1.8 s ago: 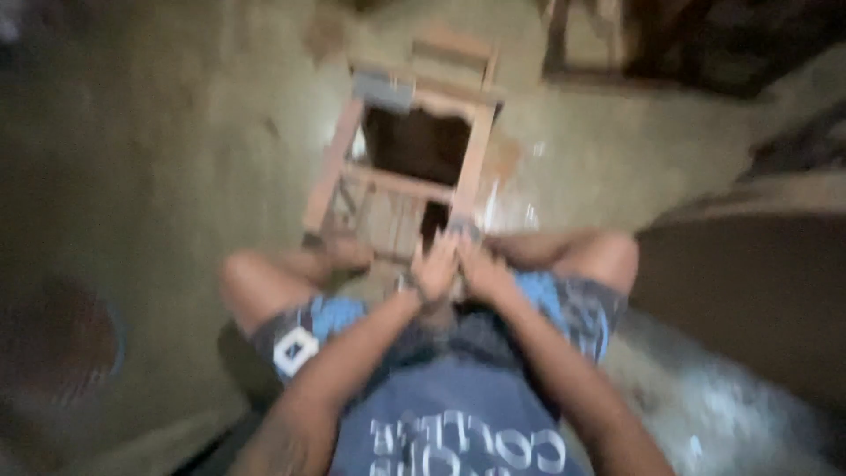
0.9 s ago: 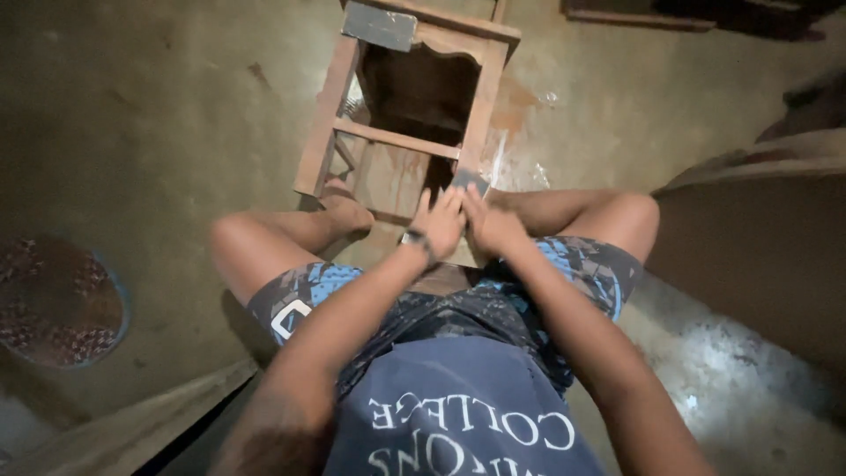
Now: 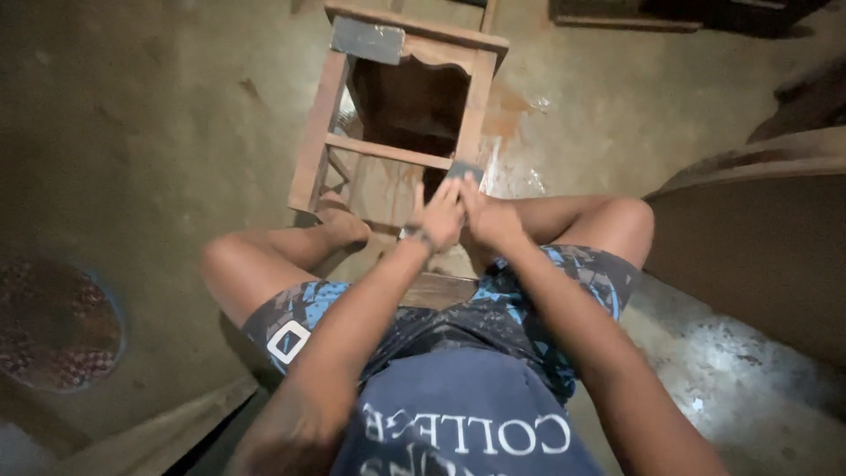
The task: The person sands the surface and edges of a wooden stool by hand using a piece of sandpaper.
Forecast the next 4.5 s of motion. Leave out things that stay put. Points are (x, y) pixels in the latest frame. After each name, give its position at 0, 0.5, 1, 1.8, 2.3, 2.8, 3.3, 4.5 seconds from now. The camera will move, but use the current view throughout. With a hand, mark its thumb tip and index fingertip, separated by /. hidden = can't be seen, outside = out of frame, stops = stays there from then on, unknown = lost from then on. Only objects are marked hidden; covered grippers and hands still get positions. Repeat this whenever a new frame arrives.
folded dark gray sandpaper: (463, 180) (458, 227) (461, 215) (453, 234) (464, 176) (461, 166) (465, 176) (458, 209)
left hand: (466, 228)/(467, 204) (449, 267)/(458, 242) (449, 262)/(462, 233) (440, 269)/(448, 248) (464, 219)/(465, 197) (452, 222)/(461, 189) (459, 227)/(465, 195) (450, 250)/(458, 225)
right hand: (470, 225)/(460, 183) (468, 267)/(454, 227) (473, 269)/(455, 219) (458, 283)/(448, 233) (470, 215)/(462, 180) (465, 224)/(457, 174) (470, 231)/(460, 180) (460, 267)/(450, 214)

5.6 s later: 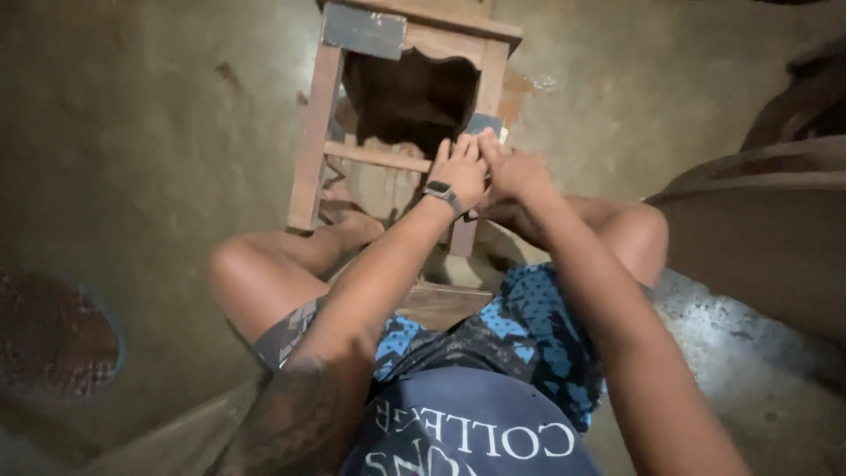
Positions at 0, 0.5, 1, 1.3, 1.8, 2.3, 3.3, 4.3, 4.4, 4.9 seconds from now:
folded dark gray sandpaper: (482, 135) (471, 229) (503, 119) (478, 222) (498, 142) (484, 218) (500, 132) (480, 186) (480, 223) (491, 136)
left hand: (489, 182)/(492, 149) (471, 277)/(476, 245) (495, 162)/(499, 144) (467, 271)/(477, 237) (485, 202)/(494, 170) (468, 253)/(481, 219) (497, 212)/(504, 150) (479, 249)/(483, 207) (477, 285)/(480, 239) (486, 194)/(492, 158)
right hand: (478, 212)/(480, 134) (469, 306)/(469, 231) (489, 205)/(500, 115) (467, 304)/(473, 225) (483, 229)/(495, 150) (461, 306)/(477, 225) (479, 229)/(480, 136) (476, 268)/(461, 193) (471, 296)/(460, 231) (478, 239)/(472, 152)

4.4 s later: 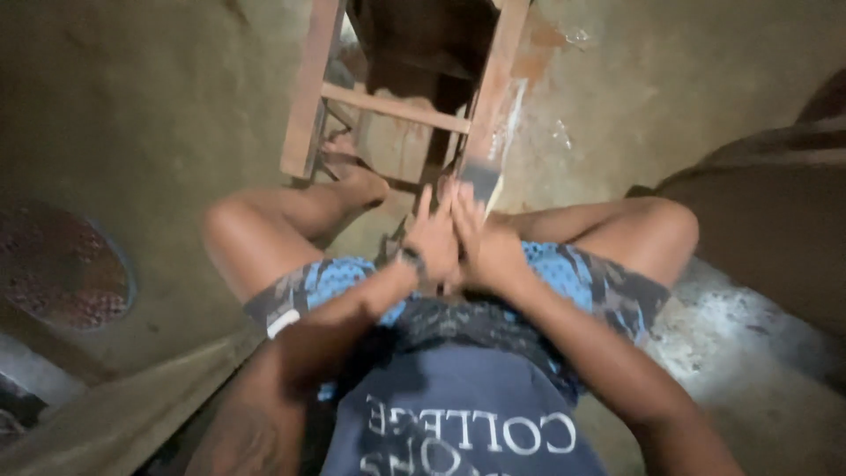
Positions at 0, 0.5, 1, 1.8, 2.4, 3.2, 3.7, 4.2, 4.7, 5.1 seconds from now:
folded dark gray sandpaper: (477, 186) (496, 90) (481, 132) (482, 124) (474, 162) (479, 137) (485, 112) (496, 51) (511, 123) (501, 142)
left hand: (468, 252)/(476, 204) (487, 156)/(498, 116) (476, 198)/(490, 152) (472, 193)/(492, 137) (466, 232)/(486, 180) (467, 199)/(492, 155) (473, 189)/(496, 135) (493, 151)/(507, 72) (479, 202)/(492, 152) (491, 205)/(476, 157)
right hand: (460, 263)/(454, 193) (472, 203)/(474, 107) (464, 240)/(461, 148) (451, 233)/(452, 139) (440, 271)/(449, 171) (442, 248)/(450, 148) (469, 220)/(455, 135) (485, 150)/(471, 66) (456, 236)/(460, 160) (513, 138)/(521, 127)

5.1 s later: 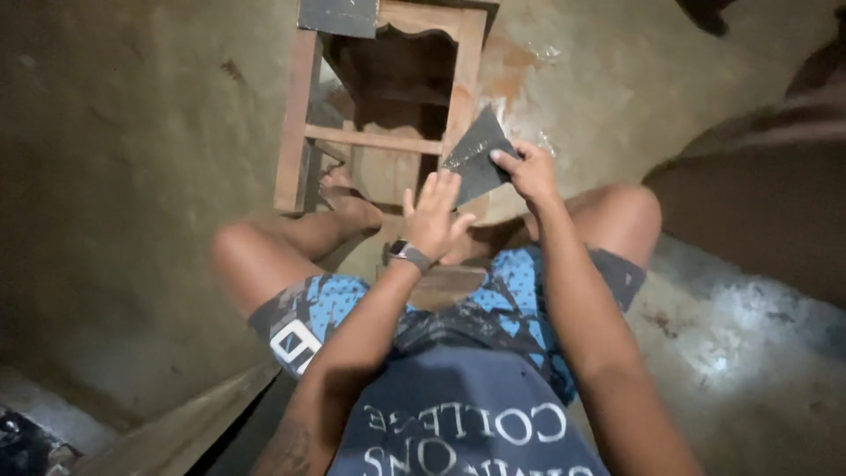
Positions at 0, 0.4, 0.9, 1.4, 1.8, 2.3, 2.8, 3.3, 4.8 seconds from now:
folded dark gray sandpaper: (476, 161) (445, 237) (447, 258) (452, 260) (451, 248) (448, 239) (442, 237) (445, 237) (449, 174)
left hand: (474, 220)/(454, 177) (443, 230)/(438, 235) (445, 248)/(434, 261) (459, 267)/(434, 253) (461, 282)/(441, 233) (450, 220)/(426, 235) (448, 221)/(422, 233) (451, 213)/(426, 228) (451, 156)/(433, 184)
right hand: (487, 157)/(494, 146) (456, 225)/(478, 206) (455, 221)/(458, 218) (461, 220)/(467, 228) (452, 208)/(460, 218) (450, 208)/(471, 217) (445, 217)/(458, 223) (450, 211)/(472, 222) (457, 158)/(476, 167)

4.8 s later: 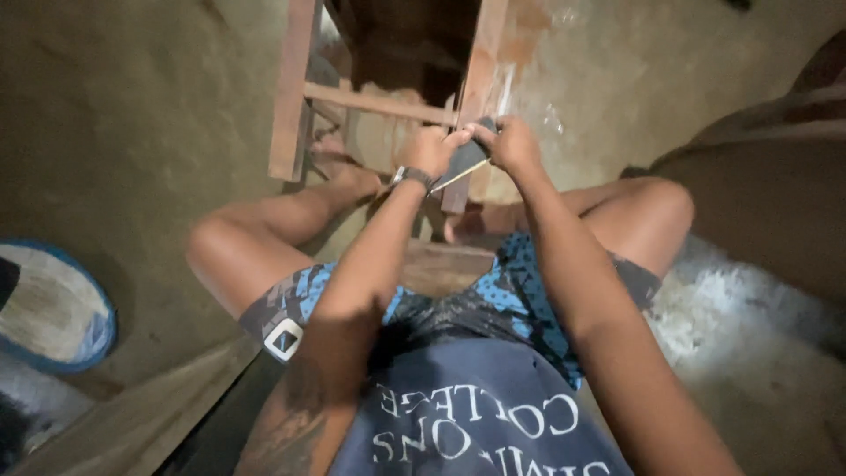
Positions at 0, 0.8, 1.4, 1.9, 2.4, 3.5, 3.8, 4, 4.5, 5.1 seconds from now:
folded dark gray sandpaper: (464, 156) (455, 187) (450, 231) (456, 220) (451, 226) (455, 244) (457, 238) (452, 243) (457, 230) (466, 207)
left hand: (471, 137)/(447, 167) (462, 162)/(439, 182) (459, 209)/(435, 216) (434, 217)/(425, 228) (430, 203)/(428, 199) (451, 218)/(443, 227) (453, 220)/(446, 226) (451, 221)/(448, 224) (443, 217)/(438, 226) (452, 209)/(433, 196)
right hand: (473, 139)/(491, 149) (465, 163)/(487, 176) (457, 204)/(480, 217) (491, 202)/(495, 220) (475, 207)/(473, 205) (459, 203)/(456, 205) (463, 197)/(458, 202) (467, 193)/(461, 204) (491, 184)/(488, 193) (507, 164)/(504, 181)

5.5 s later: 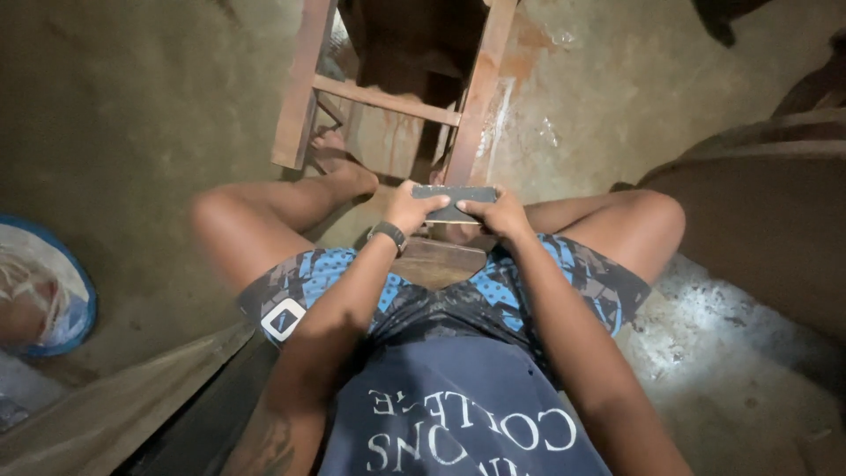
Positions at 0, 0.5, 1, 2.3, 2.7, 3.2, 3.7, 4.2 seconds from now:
folded dark gray sandpaper: (453, 204) (467, 182) (460, 192) (483, 144) (461, 208) (467, 180) (489, 149) (484, 146)
left hand: (452, 201)/(431, 196) (460, 175)/(432, 168) (457, 179)/(443, 182) (471, 147)/(458, 144) (458, 199)/(445, 195) (467, 173)/(447, 170) (480, 147)/(460, 145) (473, 149)/(461, 145)
right hand: (457, 206)/(474, 199) (468, 188)/(486, 181) (466, 188)/(480, 189) (487, 157)/(497, 153) (468, 206)/(483, 197) (477, 178)/(490, 182) (487, 156)/(501, 159) (487, 157)/(498, 160)

